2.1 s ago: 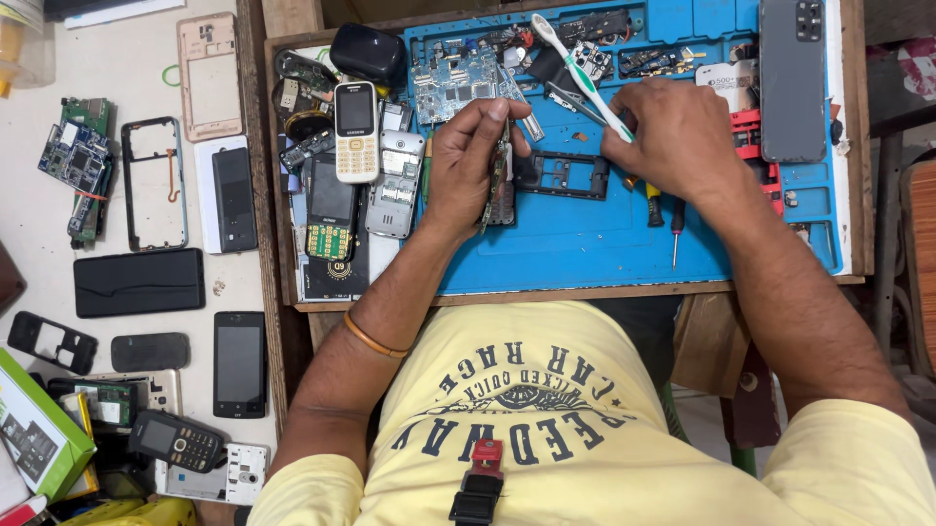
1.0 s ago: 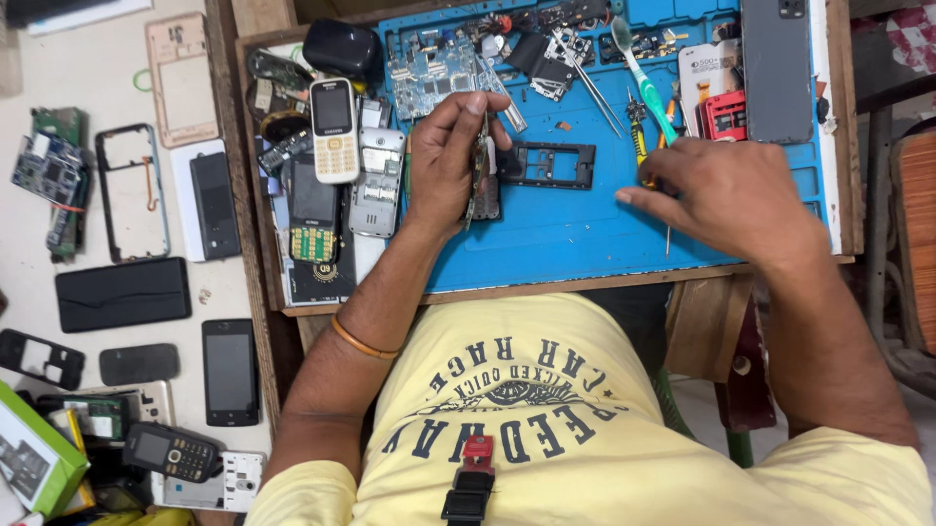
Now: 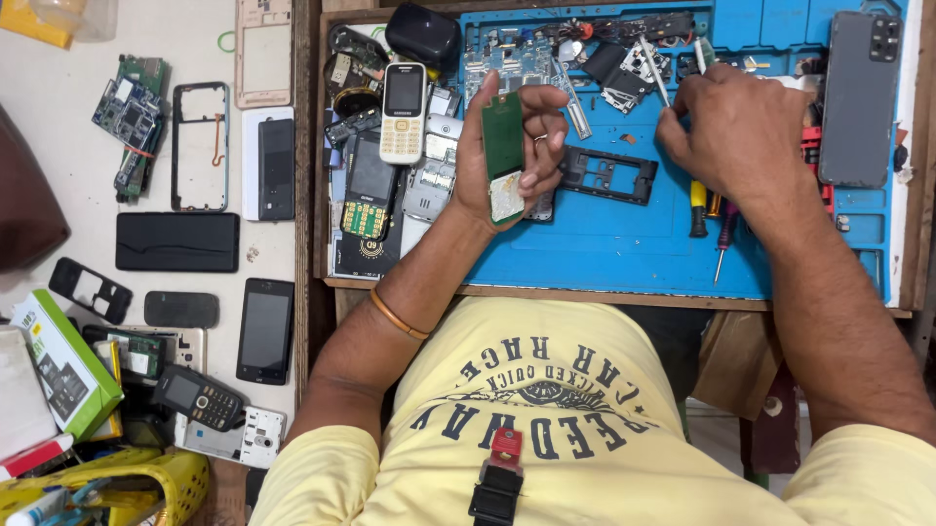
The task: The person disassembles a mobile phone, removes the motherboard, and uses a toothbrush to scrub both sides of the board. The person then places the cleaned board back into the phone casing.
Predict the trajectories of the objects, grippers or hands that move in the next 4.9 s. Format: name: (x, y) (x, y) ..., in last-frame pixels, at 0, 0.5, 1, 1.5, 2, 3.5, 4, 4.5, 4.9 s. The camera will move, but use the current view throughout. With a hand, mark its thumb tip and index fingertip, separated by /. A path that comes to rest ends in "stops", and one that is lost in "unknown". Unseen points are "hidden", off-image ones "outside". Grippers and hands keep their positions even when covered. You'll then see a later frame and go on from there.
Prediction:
green and white toothbrush: (701, 58) (701, 58) (701, 58) (701, 58) (701, 58) (664, 142) (679, 110) (684, 111) (693, 101)
green phone motherboard: (505, 155) (540, 157) (578, 136) (591, 125) (578, 100) (588, 107) (597, 104) (608, 110) (606, 108)
left hand: (485, 78)/(558, 104) (527, 85)/(545, 122) (557, 104)/(583, 112) (564, 105)/(589, 109) (553, 96)/(572, 76) (562, 118)/(562, 64) (576, 150)/(573, 71) (586, 148)/(586, 62) (582, 147)/(584, 67)
right hand: (663, 113)/(694, 112) (566, 204)/(582, 173) (603, 150)/(595, 165) (618, 142)/(609, 149) (573, 437)/(595, 404) (681, 141)/(683, 131) (685, 126)/(730, 117) (680, 117)/(727, 105) (705, 110)/(743, 98)

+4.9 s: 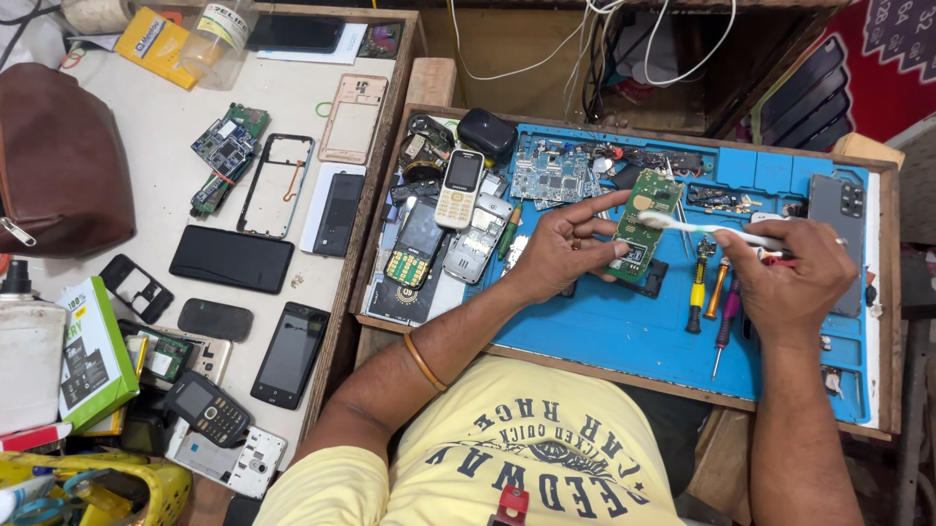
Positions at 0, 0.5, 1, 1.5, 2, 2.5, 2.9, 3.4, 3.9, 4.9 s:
green and white toothbrush: (717, 231) (706, 243) (727, 234) (742, 228) (721, 230) (722, 234) (735, 230) (741, 227) (711, 236) (715, 237)
left hand: (621, 251)/(628, 192) (622, 259)/(631, 222) (622, 253)/(627, 216) (618, 245)/(622, 208) (627, 262)/(636, 228) (625, 257)/(637, 223) (623, 254)/(632, 220) (615, 237)/(618, 198) (626, 258)/(636, 220) (622, 248)/(629, 203)
right hand: (721, 242)/(751, 239) (702, 244)/(739, 247) (723, 246)/(762, 246) (747, 245)/(785, 248) (720, 243)/(756, 244) (730, 243)/(760, 244) (743, 238)/(765, 240) (749, 241)/(775, 243) (715, 246)/(752, 246) (719, 242)/(752, 244)

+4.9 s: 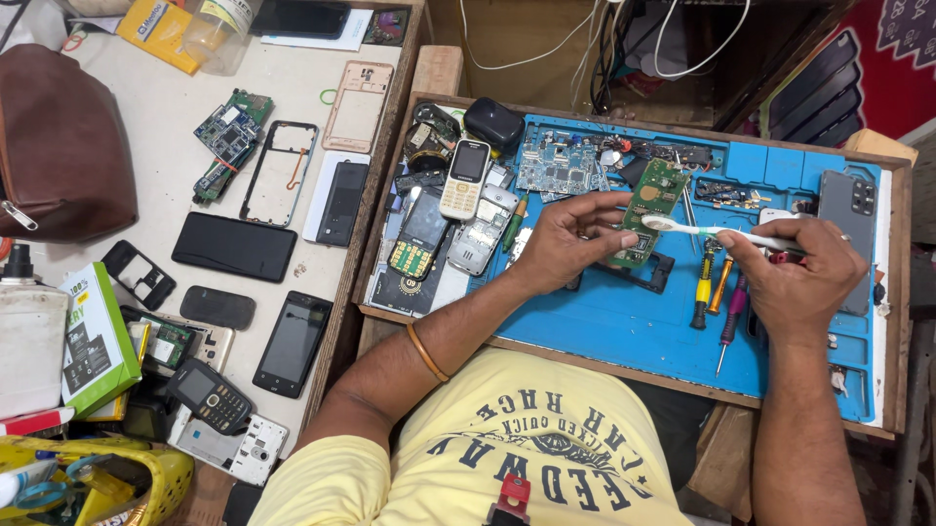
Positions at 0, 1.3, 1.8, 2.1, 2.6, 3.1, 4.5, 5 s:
green and white toothbrush: (720, 232) (709, 236) (706, 237) (705, 243) (679, 257) (690, 254) (703, 231) (713, 227)
green phone motherboard: (648, 213) (642, 180) (638, 179) (623, 192) (638, 209) (639, 207) (654, 232) (637, 214)
left hand: (627, 243)/(634, 197) (618, 234)/(619, 173) (610, 222)/(613, 172) (612, 210)/(610, 191) (625, 229)/(614, 216) (620, 223)/(619, 214) (625, 233)/(640, 223) (615, 221)/(624, 211)
right hand: (724, 237)/(758, 240) (719, 244)/(753, 243) (717, 251)/(750, 247) (714, 254)/(750, 250) (682, 259)/(725, 257) (702, 252)/(738, 255) (713, 246)/(749, 247) (717, 245)/(755, 249)

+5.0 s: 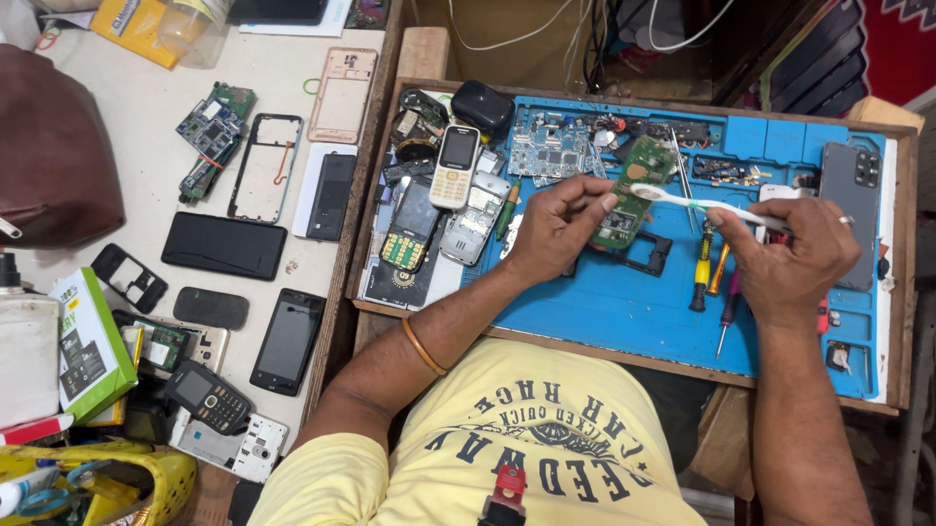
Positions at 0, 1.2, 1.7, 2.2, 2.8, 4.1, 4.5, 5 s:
green and white toothbrush: (712, 206) (699, 217) (718, 203) (738, 199) (703, 205) (721, 190) (736, 186) (689, 201)
green phone motherboard: (633, 196) (646, 212) (631, 204) (639, 209) (612, 182) (626, 216) (602, 177) (613, 196)
left hand: (610, 204)/(619, 193) (620, 223)/(633, 209) (608, 213)/(618, 200) (616, 220)/(625, 206) (591, 190)/(609, 167) (595, 191)/(652, 228) (596, 189)/(591, 164) (589, 186)/(615, 177)
right hand: (717, 225)/(756, 228) (705, 231)/(747, 232) (726, 225)/(772, 225) (748, 224)/(779, 224) (720, 209)/(730, 213) (741, 209)/(754, 215) (753, 200)/(759, 207) (712, 215)/(724, 212)

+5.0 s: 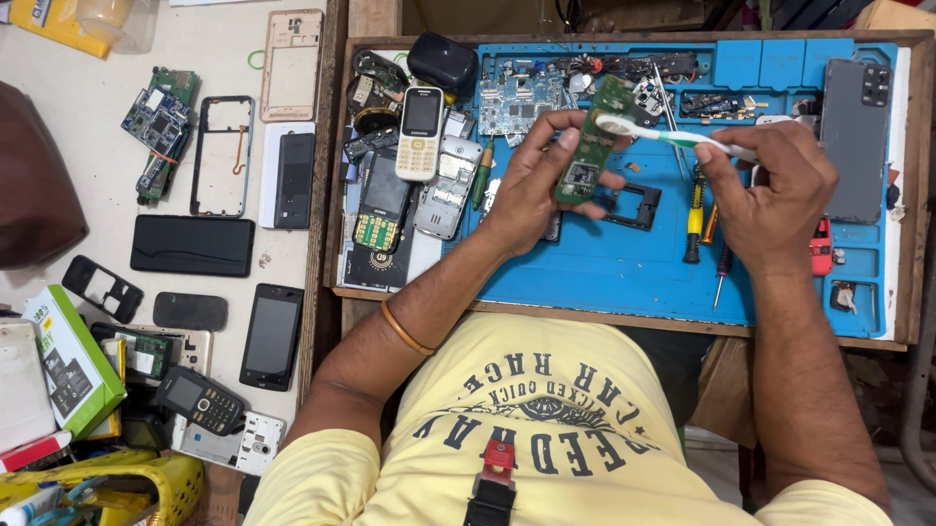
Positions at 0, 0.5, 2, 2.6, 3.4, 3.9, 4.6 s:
green and white toothbrush: (679, 137) (742, 115) (792, 199) (810, 217) (809, 209) (780, 227) (786, 227)
green phone motherboard: (592, 142) (590, 139) (634, 197) (645, 198) (626, 186) (619, 188) (639, 185)
left hand: (565, 133)/(594, 120) (566, 138)/(589, 124) (611, 180)/(639, 175) (620, 206)/(638, 188) (599, 167)/(632, 160) (597, 168)/(627, 165) (612, 183)/(624, 158)
right hand: (704, 151)/(718, 146) (762, 142)/(768, 146) (682, 188)/(684, 167) (686, 194)/(688, 158) (685, 184)/(684, 154) (674, 194)/(687, 145) (680, 189)/(688, 152)

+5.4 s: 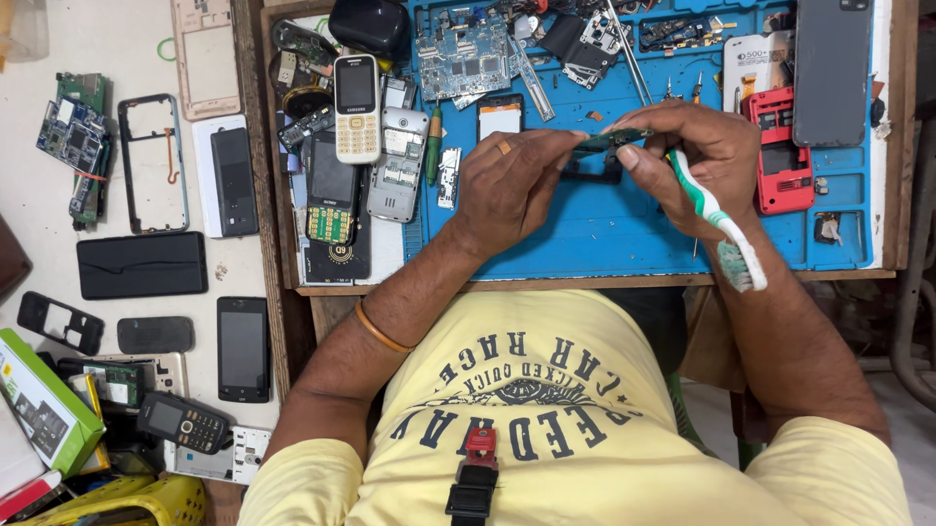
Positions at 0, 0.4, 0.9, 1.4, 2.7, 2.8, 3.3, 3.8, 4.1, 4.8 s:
green and white toothbrush: (709, 209) (759, 161) (756, 150) (765, 141) (584, 85) (580, 81) (570, 89) (559, 90) (570, 95) (553, 98)
green phone motherboard: (603, 142) (617, 138) (608, 159) (610, 154) (489, 80) (495, 85) (528, 113) (494, 77) (469, 50) (464, 52)
left hand: (566, 158)/(577, 137) (601, 197)/(593, 118) (601, 235)/(591, 100) (599, 241)/(598, 100) (441, 68)/(520, 68) (450, 72)/(521, 83) (478, 95)/(535, 100) (493, 89)/(499, 30) (481, 67)/(475, 7) (455, 48)/outside
right hand: (627, 154)/(627, 131) (650, 123)/(657, 88) (637, 126)/(649, 76) (642, 120)/(653, 75) (616, 117)/(611, 77) (612, 117)/(607, 75) (615, 122)/(601, 80) (604, 135)/(589, 85) (612, 131)/(597, 90) (599, 142)/(583, 101)

